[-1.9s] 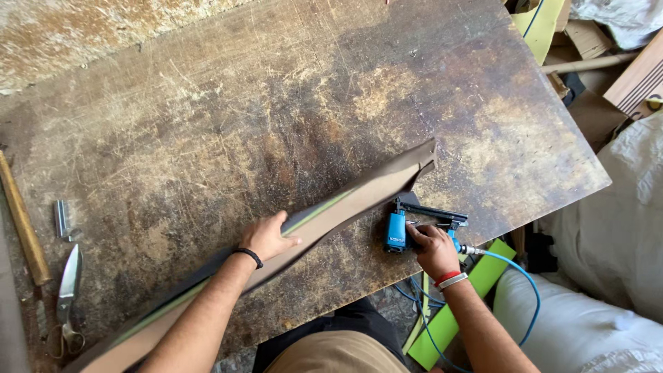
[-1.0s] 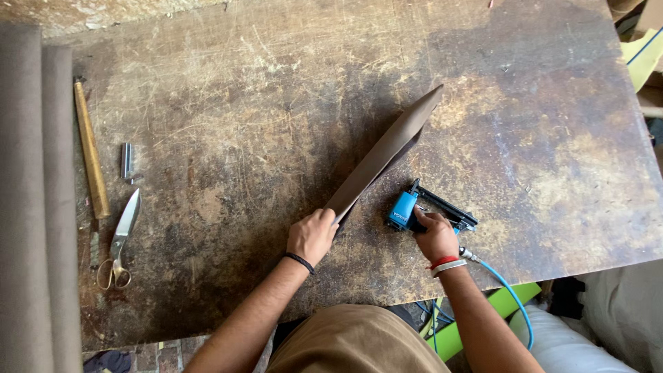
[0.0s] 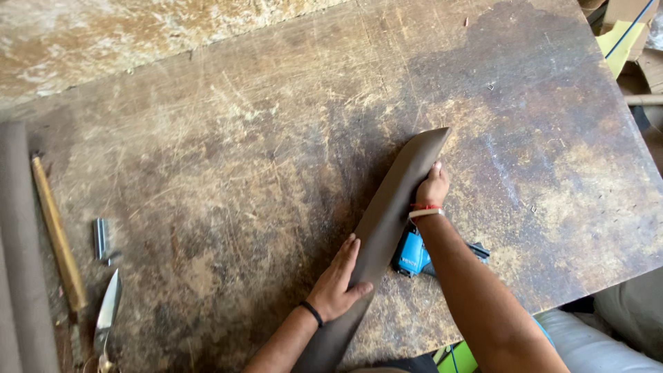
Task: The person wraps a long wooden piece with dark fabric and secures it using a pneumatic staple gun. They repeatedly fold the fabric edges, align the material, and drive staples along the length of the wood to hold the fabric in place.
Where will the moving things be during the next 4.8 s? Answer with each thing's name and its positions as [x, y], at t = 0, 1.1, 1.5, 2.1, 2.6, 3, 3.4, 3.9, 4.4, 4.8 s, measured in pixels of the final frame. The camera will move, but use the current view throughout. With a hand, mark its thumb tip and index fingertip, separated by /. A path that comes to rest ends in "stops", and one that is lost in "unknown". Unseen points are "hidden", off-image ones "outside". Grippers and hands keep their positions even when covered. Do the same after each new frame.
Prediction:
long wooden piece wrapped in brown fabric: [365, 259] [342, 253] [329, 253] [324, 250] [322, 255] [320, 255] [322, 251] [333, 266] [331, 258] [327, 275]
blue pneumatic staple gun: [423, 257] [423, 257] [423, 257] [431, 246] [425, 141] [413, 158] [420, 175] [435, 194] stops
left hand: [370, 282]/[356, 237] [409, 156]/[404, 122] [379, 166]/[370, 134] [374, 163]/[373, 124] [370, 169]/[369, 128] [371, 168]/[369, 127] [365, 174]/[370, 125] [381, 177]/[371, 149] [387, 176]/[381, 140] [367, 195]/[359, 158]
right hand: [438, 158]/[424, 157] [407, 153]/[397, 154] [389, 139]/[380, 145] [417, 266]/[427, 232] [415, 159]/[423, 153] [406, 177]/[415, 171] [415, 189]/[420, 169] [394, 178]/[379, 179] [379, 178]/[371, 178] [383, 162]/[371, 171]

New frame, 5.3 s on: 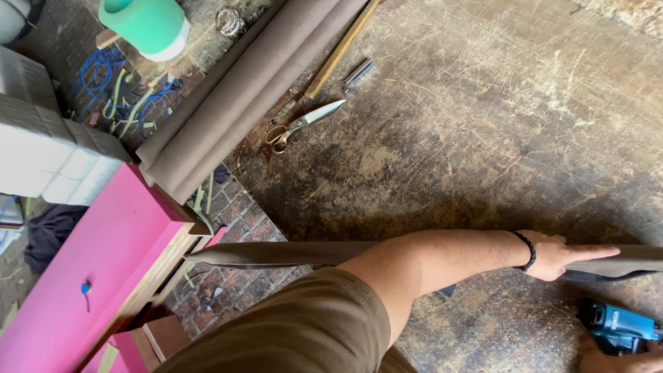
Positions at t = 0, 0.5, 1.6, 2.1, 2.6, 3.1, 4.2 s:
long wooden piece wrapped in brown fabric: [363, 252] [487, 260] [422, 263] [446, 271] [444, 275] [453, 262] [449, 254]
blue pneumatic staple gun: [625, 332] [632, 342] [597, 326] [608, 370] [608, 370] [608, 370] [567, 312]
left hand: [563, 268]/[641, 252] [542, 268]/[613, 246] [512, 259]/[578, 236] [555, 277]/[575, 247] [538, 290]/[569, 257] [499, 269]/[555, 242] [504, 261]/[563, 234]
right hand: [586, 330]/[649, 343] [600, 337]/[618, 336] [563, 327]/[601, 329] [560, 286]/[535, 274] [552, 290]/[537, 273] [534, 279]/[532, 283] [541, 301]/[543, 306]

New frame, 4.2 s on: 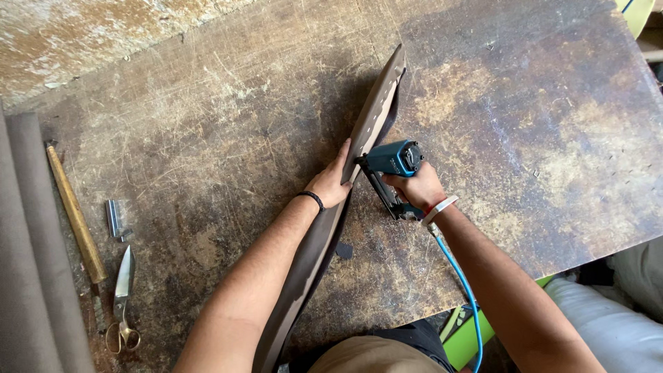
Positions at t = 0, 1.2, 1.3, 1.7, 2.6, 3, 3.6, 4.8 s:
long wooden piece wrapped in brown fabric: [328, 223] [363, 210] [367, 203] [359, 199] [347, 212] [347, 211] [347, 211] [371, 192]
blue pneumatic staple gun: [396, 171] [449, 187] [449, 187] [449, 187] [445, 175] [430, 171] [410, 177] [443, 191]
left hand: [352, 185]/[348, 138] [358, 213]/[353, 184] [366, 205]/[358, 173] [379, 181]/[372, 146] [368, 184]/[367, 141] [366, 183]/[365, 141] [364, 189]/[365, 141] [360, 208]/[355, 180]
right hand: [385, 181]/[391, 181] [401, 171]/[387, 173] [400, 171]/[386, 176] [387, 165]/[377, 171] [423, 193]/[460, 152] [419, 180]/[423, 176] [401, 189]/[408, 188] [398, 172]/[384, 176]

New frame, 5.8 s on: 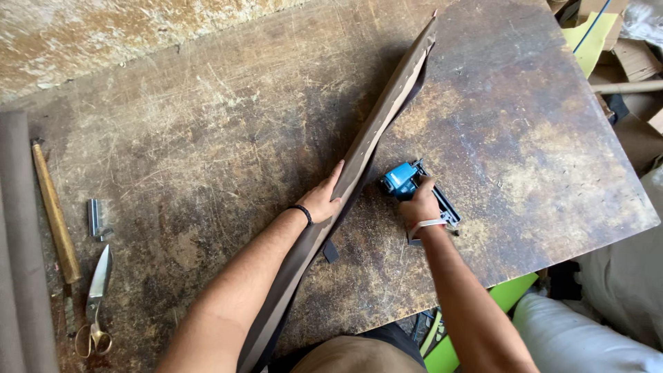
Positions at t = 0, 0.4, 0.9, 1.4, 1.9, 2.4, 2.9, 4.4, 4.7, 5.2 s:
long wooden piece wrapped in brown fabric: [340, 197] [339, 195] [340, 197] [360, 169] [354, 191] [361, 167] [353, 175] [355, 177] [371, 170] [370, 176]
blue pneumatic staple gun: [414, 191] [390, 176] [373, 201] [417, 203] [417, 203] [417, 203] [416, 198] [412, 201] [415, 207] [415, 207]
left hand: [341, 200]/[341, 158] [340, 200]/[341, 157] [339, 206]/[341, 157] [360, 177]/[356, 139] [331, 226]/[328, 204] [364, 182]/[356, 150] [344, 206]/[339, 164] [346, 202]/[343, 158] [377, 180]/[364, 149] [361, 217]/[352, 183]
right hand: [404, 203]/[422, 177] [382, 185]/[387, 180] [371, 209]/[380, 206] [383, 211]/[392, 201] [375, 187]/[362, 187] [359, 186]/[352, 188] [388, 207]/[409, 193] [391, 214]/[406, 192] [376, 197]/[363, 200] [378, 198]/[367, 200]

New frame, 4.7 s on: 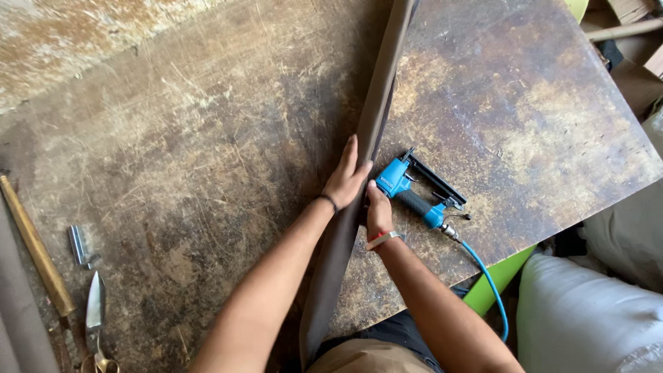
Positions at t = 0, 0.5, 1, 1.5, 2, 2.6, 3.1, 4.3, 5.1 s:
long wooden piece wrapped in brown fabric: [363, 155] [363, 161] [365, 143] [360, 139] [360, 137] [357, 135] [370, 122] [370, 122] [368, 111]
blue pneumatic staple gun: [412, 190] [412, 190] [412, 190] [412, 181] [403, 172] [381, 194] [418, 188] [418, 188] [415, 182]
left hand: [371, 166]/[353, 134] [358, 206]/[345, 172] [357, 205]/[341, 167] [352, 197]/[340, 156] [348, 196]/[337, 155] [344, 202]/[334, 152] [366, 175]/[348, 135] [359, 205]/[344, 169] [353, 200]/[342, 162]
right hand: [372, 183]/[359, 187] [374, 184]/[363, 187] [365, 177]/[360, 178] [399, 198]/[415, 165] [388, 176]/[392, 175] [376, 202]/[389, 197] [376, 197]/[379, 191] [364, 180]/[352, 185] [404, 201]/[420, 161]

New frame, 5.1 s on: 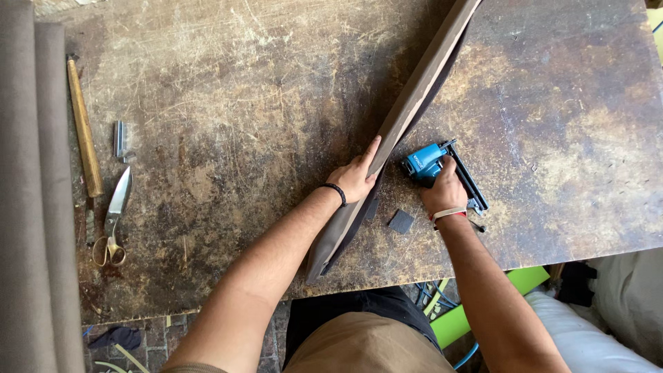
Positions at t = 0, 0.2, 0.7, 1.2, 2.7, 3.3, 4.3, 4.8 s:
long wooden piece wrapped in brown fabric: [414, 93] [416, 93] [415, 93] [412, 96] [402, 124] [408, 97] [403, 100] [403, 106]
blue pneumatic staple gun: [439, 174] [432, 165] [434, 165] [416, 176] [438, 190] [435, 182] [383, 209] [427, 196]
left hand: [373, 178]/[374, 137] [376, 175]/[377, 134] [373, 175]/[376, 134] [371, 178]/[376, 132] [381, 194]/[375, 158] [352, 206]/[349, 165] [352, 208]/[352, 160] [354, 223]/[340, 183]
right hand: [422, 193]/[450, 158] [424, 185]/[441, 168] [426, 174]/[429, 170] [411, 190]/[416, 190] [372, 196]/[364, 199] [415, 199]/[445, 168] [379, 219]/[394, 215] [407, 211]/[422, 188]

